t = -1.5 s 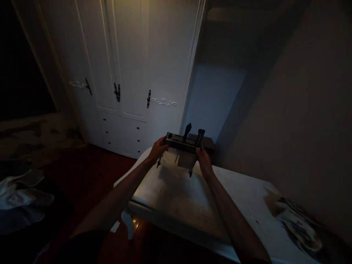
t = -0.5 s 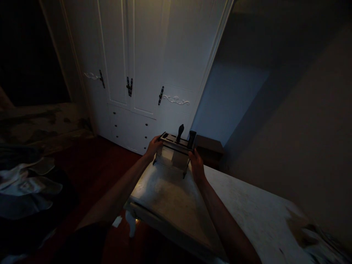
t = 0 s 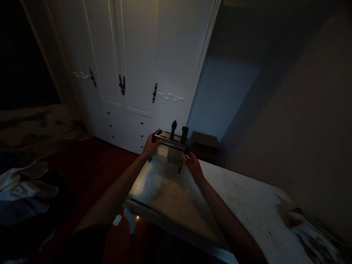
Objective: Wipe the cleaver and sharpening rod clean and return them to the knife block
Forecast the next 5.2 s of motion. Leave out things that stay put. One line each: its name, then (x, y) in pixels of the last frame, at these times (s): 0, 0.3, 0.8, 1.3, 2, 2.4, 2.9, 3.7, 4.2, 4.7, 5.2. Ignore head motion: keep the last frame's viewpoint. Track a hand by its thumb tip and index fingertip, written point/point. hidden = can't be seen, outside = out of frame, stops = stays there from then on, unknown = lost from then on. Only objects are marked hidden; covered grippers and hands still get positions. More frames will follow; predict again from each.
black-handled cleaver: (178, 151) (178, 150) (181, 150) (180, 151) (180, 152) (180, 151) (181, 142) (222, 121) (225, 168) (224, 185) (222, 188)
black-handled sharpening rod: (172, 136) (172, 136) (185, 137) stops
patterned gray and white cloth: (312, 235) (312, 235) (312, 235) (319, 246) (244, 209) (241, 207) (237, 207) (240, 206) (248, 212) (248, 218) (247, 218)
left hand: (160, 142)/(156, 133) (158, 142)/(153, 133) (182, 137)/(178, 127) (185, 133)/(180, 124) (187, 132)/(183, 130) (187, 133)/(183, 133) (187, 124)/(182, 126) (219, 96)/(212, 96) (211, 163)/(204, 160) (203, 189)/(200, 186) (206, 197)/(204, 191)
right hand: (185, 158)/(188, 151) (210, 183)/(211, 177) unknown

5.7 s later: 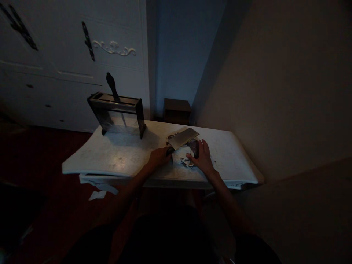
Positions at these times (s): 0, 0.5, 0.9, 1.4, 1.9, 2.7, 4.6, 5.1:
black-handled cleaver: (180, 140) (172, 130) (168, 129) (174, 124) (180, 124) (172, 138) (178, 136) (175, 132)
patterned gray and white cloth: (186, 151) (183, 151) (192, 146) (175, 144) (172, 145) (184, 134) hidden (185, 157)
left hand: (170, 156)/(169, 150) (169, 148)/(165, 153) (165, 148)/(160, 152) (167, 149)/(161, 154) (166, 149)/(166, 155) (167, 152)/(163, 154) stops
right hand: (187, 155)/(197, 141) (178, 152)/(179, 137) (192, 141)/(196, 130) (182, 143)/(177, 128) (170, 149)/(171, 133) (187, 134)/(183, 122) unknown

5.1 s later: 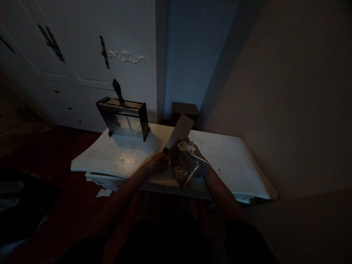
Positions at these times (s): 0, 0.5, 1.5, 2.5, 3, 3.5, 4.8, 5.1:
black-handled cleaver: (177, 136) (171, 134) (176, 145) (179, 141) (182, 139) (180, 138) (180, 146) (180, 145)
patterned gray and white cloth: (186, 162) (195, 148) (193, 140) hidden hidden (198, 161) (198, 147) (202, 149)
left hand: (169, 158)/(165, 160) (168, 154)/(164, 155) (174, 160)/(168, 159) (169, 149)/(169, 160) (170, 155)/(169, 162) (174, 158)/(171, 158) stops
right hand: (184, 145)/(186, 147) (201, 137)/(201, 133) (183, 136)/(175, 129) unknown

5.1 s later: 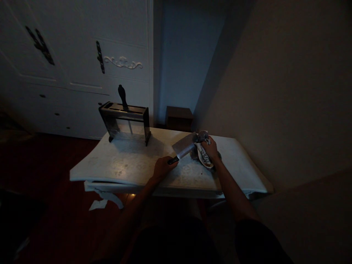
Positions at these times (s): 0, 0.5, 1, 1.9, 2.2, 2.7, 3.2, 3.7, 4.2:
black-handled cleaver: (183, 147) (178, 142) (175, 138) (174, 134) (177, 134) (182, 137) (190, 136) (195, 135) (188, 129)
patterned gray and white cloth: (203, 150) (200, 159) (190, 163) (191, 165) (185, 162) (183, 166) (185, 164) (187, 161) (182, 166)
left hand: (176, 163)/(174, 162) (175, 158)/(172, 159) (172, 160)/(171, 158) (172, 158)/(172, 155) (175, 157)/(175, 154) (176, 159)/(175, 154) (176, 157)/(173, 156) (176, 159)/(176, 155) (178, 160)/(173, 159)
right hand: (203, 142)/(202, 138) (193, 152)/(193, 144) (176, 161)/(170, 151) (184, 158)/(183, 149) (185, 150)/(186, 147) (176, 155)/(177, 150) (183, 148)/(183, 147) (188, 146)/(187, 145) (176, 156)/(179, 152)

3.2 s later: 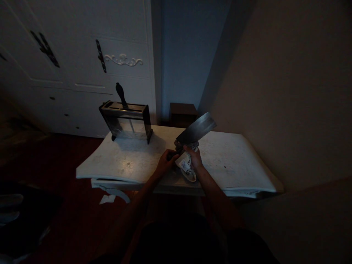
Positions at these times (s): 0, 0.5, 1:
black-handled cleaver: (191, 133) (197, 132) (190, 126)
right hand: (184, 146)/(185, 145) (189, 144)/(189, 143) (177, 154)/(181, 150)

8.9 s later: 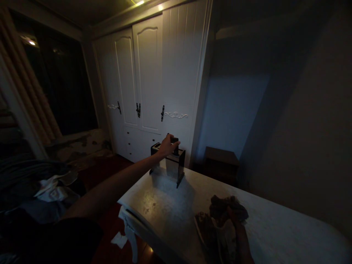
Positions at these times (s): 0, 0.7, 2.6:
black-handled sharpening rod: hidden (167, 146) (192, 140)
left hand: (179, 143)/(174, 138) (170, 142)/(164, 134) (177, 132)/(170, 133)

